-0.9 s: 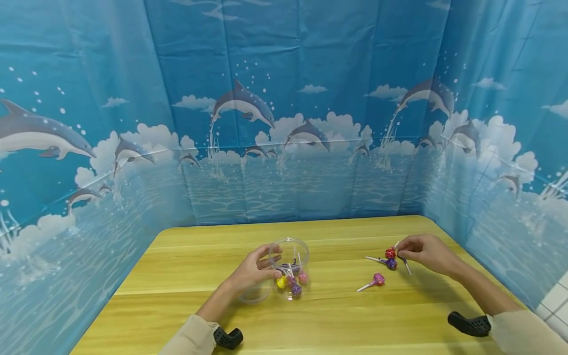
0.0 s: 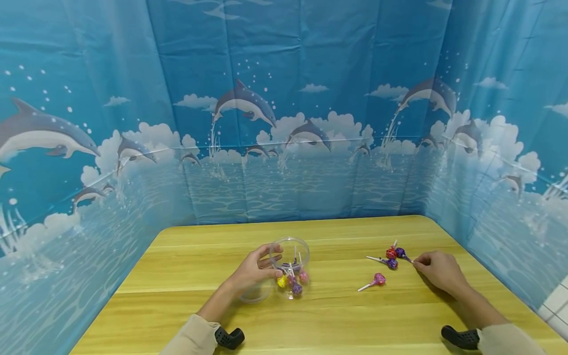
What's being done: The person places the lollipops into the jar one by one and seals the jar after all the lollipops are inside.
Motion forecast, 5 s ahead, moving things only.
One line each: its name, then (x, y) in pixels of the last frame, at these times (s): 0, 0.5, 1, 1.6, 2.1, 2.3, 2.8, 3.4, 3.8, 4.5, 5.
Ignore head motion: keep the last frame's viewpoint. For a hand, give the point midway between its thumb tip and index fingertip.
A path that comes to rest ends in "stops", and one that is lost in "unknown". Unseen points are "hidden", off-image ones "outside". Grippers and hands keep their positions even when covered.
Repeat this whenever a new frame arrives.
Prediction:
dark purple lollipop: (402, 254) (405, 251) (396, 243) (384, 237) (368, 235) (359, 233) (329, 230) (298, 238) (292, 249) hidden hidden
right hand: (422, 264) (427, 257) (420, 246) (407, 240) (391, 237) (381, 234) (351, 229) (319, 234) (308, 241) (300, 251) (304, 246)

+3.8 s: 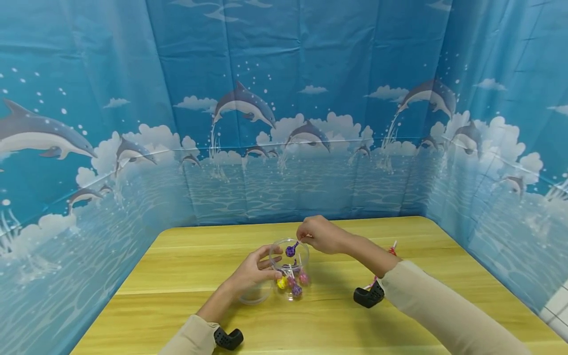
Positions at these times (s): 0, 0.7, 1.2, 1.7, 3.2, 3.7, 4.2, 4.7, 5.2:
right hand: (308, 242) (299, 251) (303, 247) (319, 238) (390, 227) (401, 236) (402, 247) stops

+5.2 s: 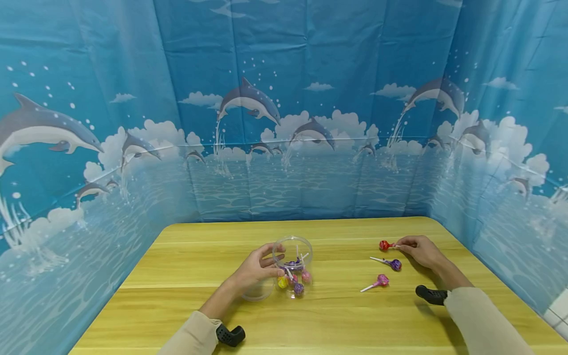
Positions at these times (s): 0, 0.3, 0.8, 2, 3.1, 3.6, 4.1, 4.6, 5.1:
red lollipop: (386, 246) (384, 239) (373, 231) (327, 227) (297, 248) (298, 262) (302, 275) stops
right hand: (407, 247) (406, 241) (394, 230) (349, 224) (314, 239) (307, 253) (305, 251) (322, 240) (344, 236)

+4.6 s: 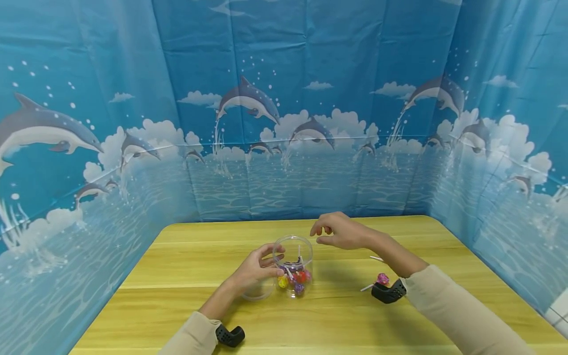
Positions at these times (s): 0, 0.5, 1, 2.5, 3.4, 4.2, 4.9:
purple lollipop: (376, 258) (376, 258) (376, 258) hidden (374, 255) (350, 240) (321, 232)
right hand: (322, 239) (343, 236) (363, 240) (379, 256) (381, 240) (367, 229) (340, 219)

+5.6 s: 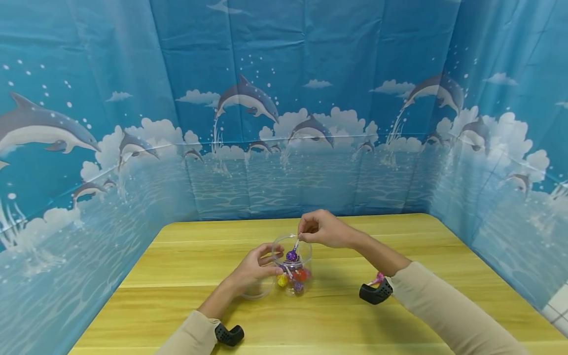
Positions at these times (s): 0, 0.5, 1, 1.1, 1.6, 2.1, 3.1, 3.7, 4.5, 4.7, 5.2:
purple lollipop: (293, 253) (291, 274) (290, 278) (290, 278) hidden hidden hidden hidden hidden hidden hidden
pink lollipop: (378, 279) (378, 279) (378, 279) (378, 279) (378, 279) (378, 279) (378, 279) (367, 273) (352, 265) (344, 254) (325, 237)
right hand: (307, 238) (296, 256) (294, 261) (293, 260) (298, 254) (320, 244) (364, 277) (368, 289) (361, 248) (355, 238) (339, 219)

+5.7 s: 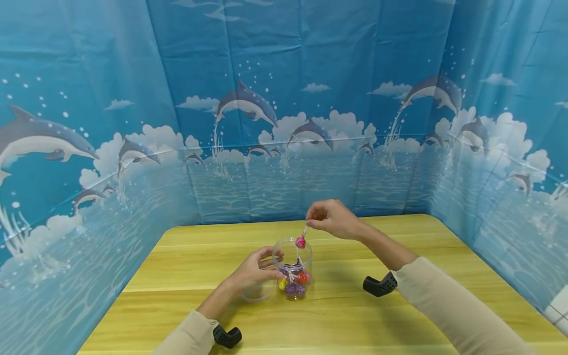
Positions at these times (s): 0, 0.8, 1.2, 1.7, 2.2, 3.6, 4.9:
pink lollipop: (301, 241) (283, 259) (285, 264) stops
clear plastic jar lid: (257, 291) (257, 291) (257, 291) (257, 291) (257, 291) (255, 281) (263, 242)
left hand: (290, 261) (290, 260) (291, 261) (292, 262) (291, 262) (261, 277) (274, 232)
right hand: (315, 224) (291, 247) (294, 249) (303, 240) (302, 255) stops

